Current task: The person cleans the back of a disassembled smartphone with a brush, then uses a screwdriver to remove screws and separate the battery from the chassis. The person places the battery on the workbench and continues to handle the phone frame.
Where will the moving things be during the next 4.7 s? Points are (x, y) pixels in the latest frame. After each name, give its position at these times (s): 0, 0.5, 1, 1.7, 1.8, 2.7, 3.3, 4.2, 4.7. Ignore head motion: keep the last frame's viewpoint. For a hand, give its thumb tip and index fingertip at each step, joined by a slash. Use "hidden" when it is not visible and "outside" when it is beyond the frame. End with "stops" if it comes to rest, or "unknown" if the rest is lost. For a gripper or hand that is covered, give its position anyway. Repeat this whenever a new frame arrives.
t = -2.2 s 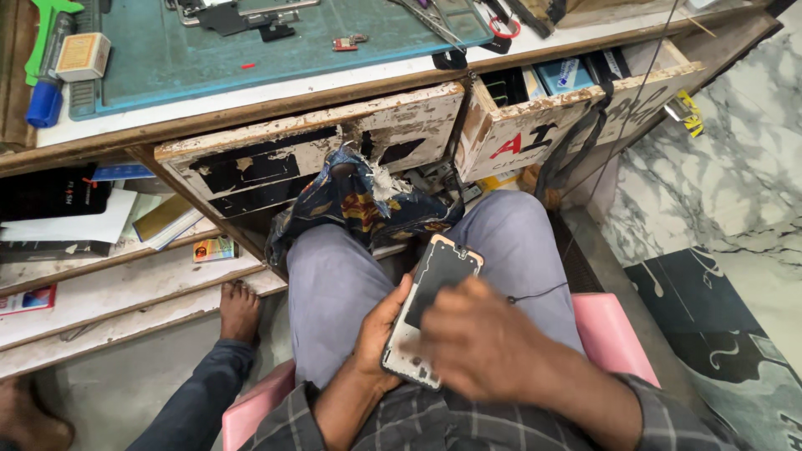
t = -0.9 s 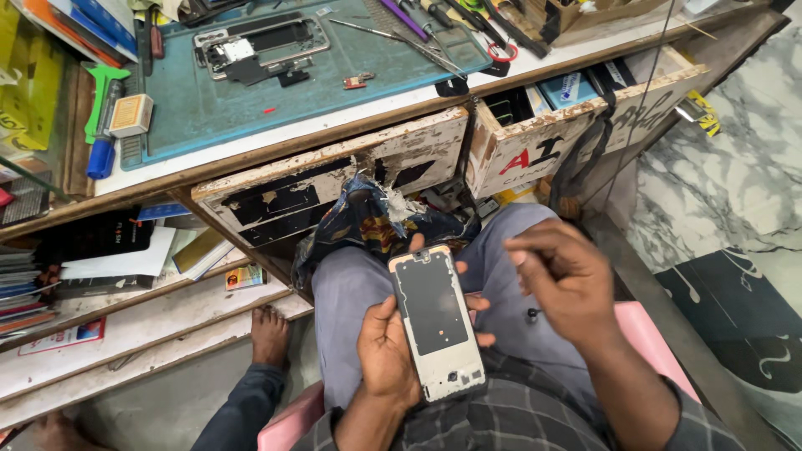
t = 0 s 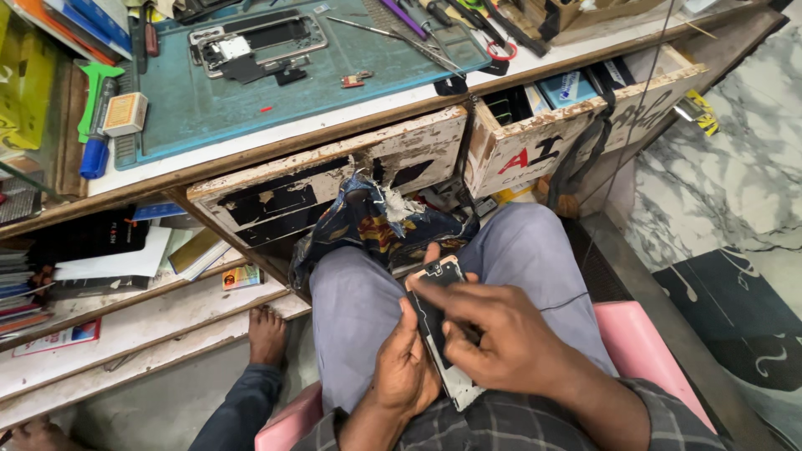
smartphone frame with black and silver back: (439, 328) (431, 324) (433, 333) (418, 304) (414, 300) (427, 332) (432, 334) (443, 333) (444, 332)
left hand: (400, 296)/(430, 255) (362, 293)/(428, 255) (369, 287)/(435, 261) (377, 290)/(437, 262) (376, 290)/(436, 262) (379, 291)/(437, 264) (380, 291)/(440, 265) stops
right hand: (457, 333)/(415, 281) (440, 310)/(427, 275) (417, 302)/(416, 289) (403, 323)/(405, 305) (403, 325)/(405, 308) (407, 316)/(408, 301) (414, 305)/(417, 294) (433, 291)/(437, 282) (440, 281)/(447, 277)

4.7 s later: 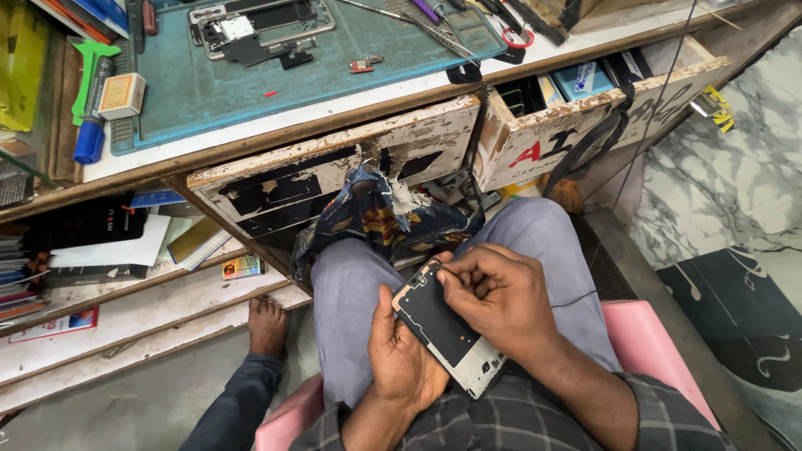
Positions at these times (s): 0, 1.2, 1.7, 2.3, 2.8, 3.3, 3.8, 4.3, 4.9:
smartphone frame with black and silver back: (447, 328) (448, 330) (450, 330) (432, 315) (429, 311) (462, 357) (453, 363) (459, 373) (459, 371)
left hand: (382, 286)/(449, 261) (382, 290)/(448, 264) (386, 290)/(450, 264) (355, 284)/(417, 245) (345, 293)/(407, 232) (388, 282)/(504, 307) (441, 301)/(486, 314) (458, 324)/(488, 343) (458, 322)/(490, 337)
right hand: (445, 276)/(452, 272) (441, 289)/(450, 285) (449, 278)/(459, 278) (473, 274)/(476, 276) (460, 279)/(460, 269) (460, 318)/(454, 311) (444, 365)/(435, 353) (439, 380)/(431, 365) (437, 379)/(432, 366)

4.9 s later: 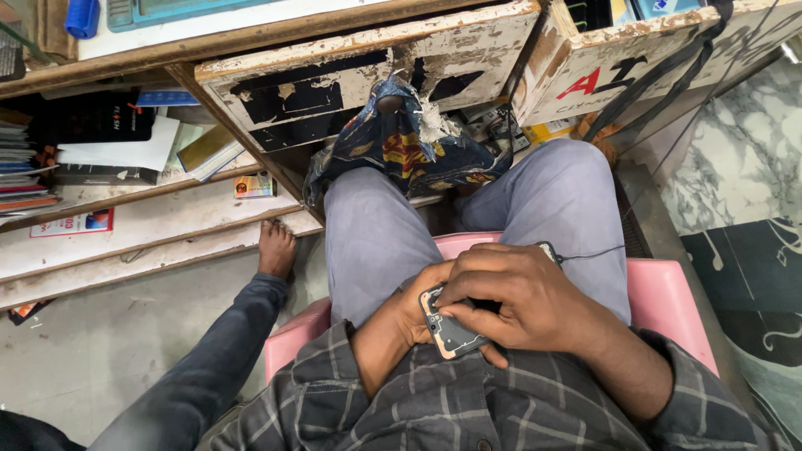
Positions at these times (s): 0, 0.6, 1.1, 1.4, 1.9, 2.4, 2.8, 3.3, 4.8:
smartphone frame with black and silver back: (470, 313) (473, 307) (479, 276) (476, 262) (477, 254) (475, 257) (471, 266) (478, 270) (471, 253)
left hand: (474, 264)/(507, 283) (472, 257)/(500, 277) (463, 240)/(506, 258) (449, 224)/(490, 248) (446, 226)/(479, 249) (448, 221)/(486, 249) (444, 225)/(500, 243) (448, 229)/(513, 233) (445, 214)/(485, 179)
right hand: (452, 316)/(448, 303) (445, 292)/(448, 277) (454, 286)/(469, 280) (457, 288)/(468, 279) (442, 297)/(449, 286) (451, 283)/(460, 273) (474, 254)/(481, 244) (515, 205)/(522, 200) outside

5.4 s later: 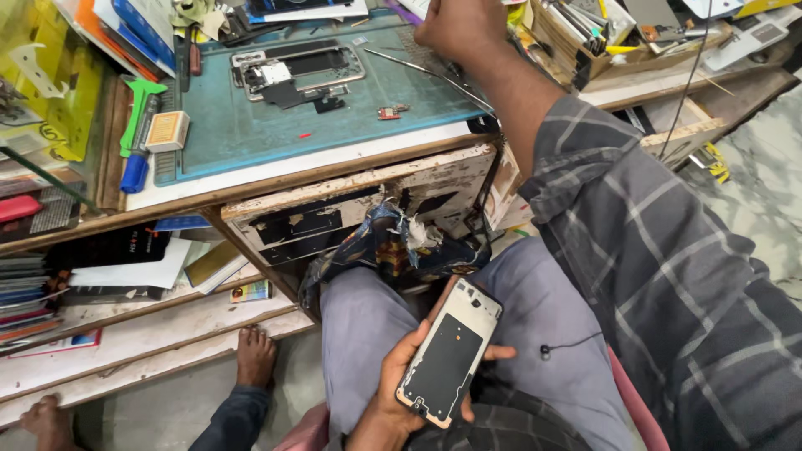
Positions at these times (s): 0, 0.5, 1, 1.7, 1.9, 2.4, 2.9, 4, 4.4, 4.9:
smartphone frame with black and silver back: (450, 352) (440, 356) (464, 368) (459, 385) (460, 381) (450, 373) (458, 383) (453, 376) stops
purple toothbrush: (406, 14) (456, 58) (475, 280) (451, 406) (460, 413) (489, 347) (506, 346) (461, 390) (449, 413) (518, 304)
left hand: (422, 317)/(466, 284) (414, 327)/(468, 291) (445, 334)/(490, 333) (447, 340)/(488, 319) (445, 335)/(490, 335) (432, 328)/(489, 342) (431, 333)/(482, 325) (432, 332)/(484, 328) (433, 329)/(479, 336) (432, 332)/(489, 339)
right hand: (422, 30)/(432, 22) (441, 37)/(449, 25) (488, 274)/(487, 270) (473, 399)/(471, 381) (481, 396)/(481, 379) (497, 357)/(499, 346) (509, 351)/(514, 343) (488, 380)/(493, 366) (475, 402)/(479, 386) (514, 322)/(525, 315)

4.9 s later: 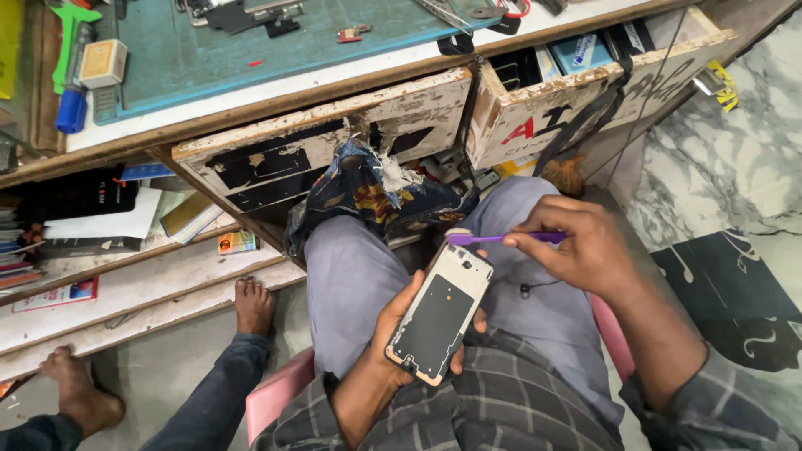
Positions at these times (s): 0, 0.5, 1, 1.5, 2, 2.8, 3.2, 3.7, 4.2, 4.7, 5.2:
smartphone frame with black and silver back: (440, 313) (442, 314) (438, 315) (441, 315) (435, 308) (412, 284) (410, 282) (409, 281) (408, 286) (413, 294) (406, 294)
purple toothbrush: (504, 238) (511, 245) (500, 248) (544, 253) (497, 334) (482, 312) (477, 319) (463, 347) (473, 339) (499, 283) (497, 254)
left hand: (418, 271)/(476, 276) (419, 269)/(476, 271) (416, 273)/(470, 272) (407, 277)/(479, 266) (407, 304)/(454, 262) (380, 285)/(426, 231) (380, 283)/(419, 229) (378, 284)/(422, 225) (378, 290)/(413, 224) (381, 295)/(425, 238) (372, 291)/(420, 238)
right hand: (501, 257)/(513, 249) (522, 250)/(529, 243) (513, 253)/(527, 249) (553, 259)/(557, 254) (515, 321)/(521, 311) (487, 320)/(497, 312) (483, 334)/(492, 324) (475, 357)/(483, 342) (487, 346)/(490, 329) (510, 277)/(516, 270) (503, 268)/(509, 260)

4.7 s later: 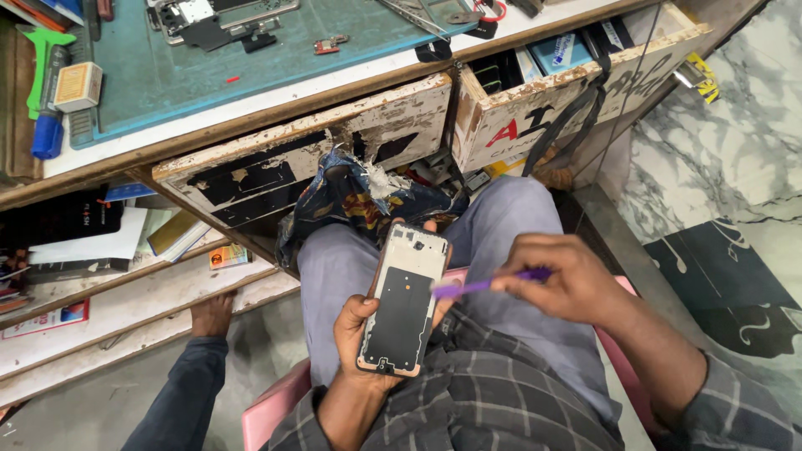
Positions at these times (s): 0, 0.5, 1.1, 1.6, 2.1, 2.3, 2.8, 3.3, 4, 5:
smartphone frame with black and silver back: (403, 299) (397, 300) (424, 314) (432, 318) (420, 315) (419, 313) (436, 327) (437, 338) (416, 271) (439, 335)
purple toothbrush: (490, 283) (486, 254) (489, 250) (483, 244) (465, 260) (487, 217) (481, 240) (494, 257) (511, 226) (550, 183)
left hand: (371, 303)/(413, 243) (362, 300)/(409, 243) (392, 310)/(438, 251) (399, 309)/(455, 272) (391, 300)/(451, 276) (383, 308)/(437, 251) (405, 325)/(446, 237) (381, 272)/(462, 263) (386, 303)/(378, 214) (391, 349)/(451, 240)
right hand: (501, 277)/(506, 269) (493, 268)/(499, 260) (500, 255)/(513, 248) (497, 250)/(508, 243) (471, 261)/(480, 251) (489, 234)/(503, 227) (467, 272)/(463, 250) (474, 286)/(468, 278) (476, 244)/(476, 253) (535, 198)/(500, 201)

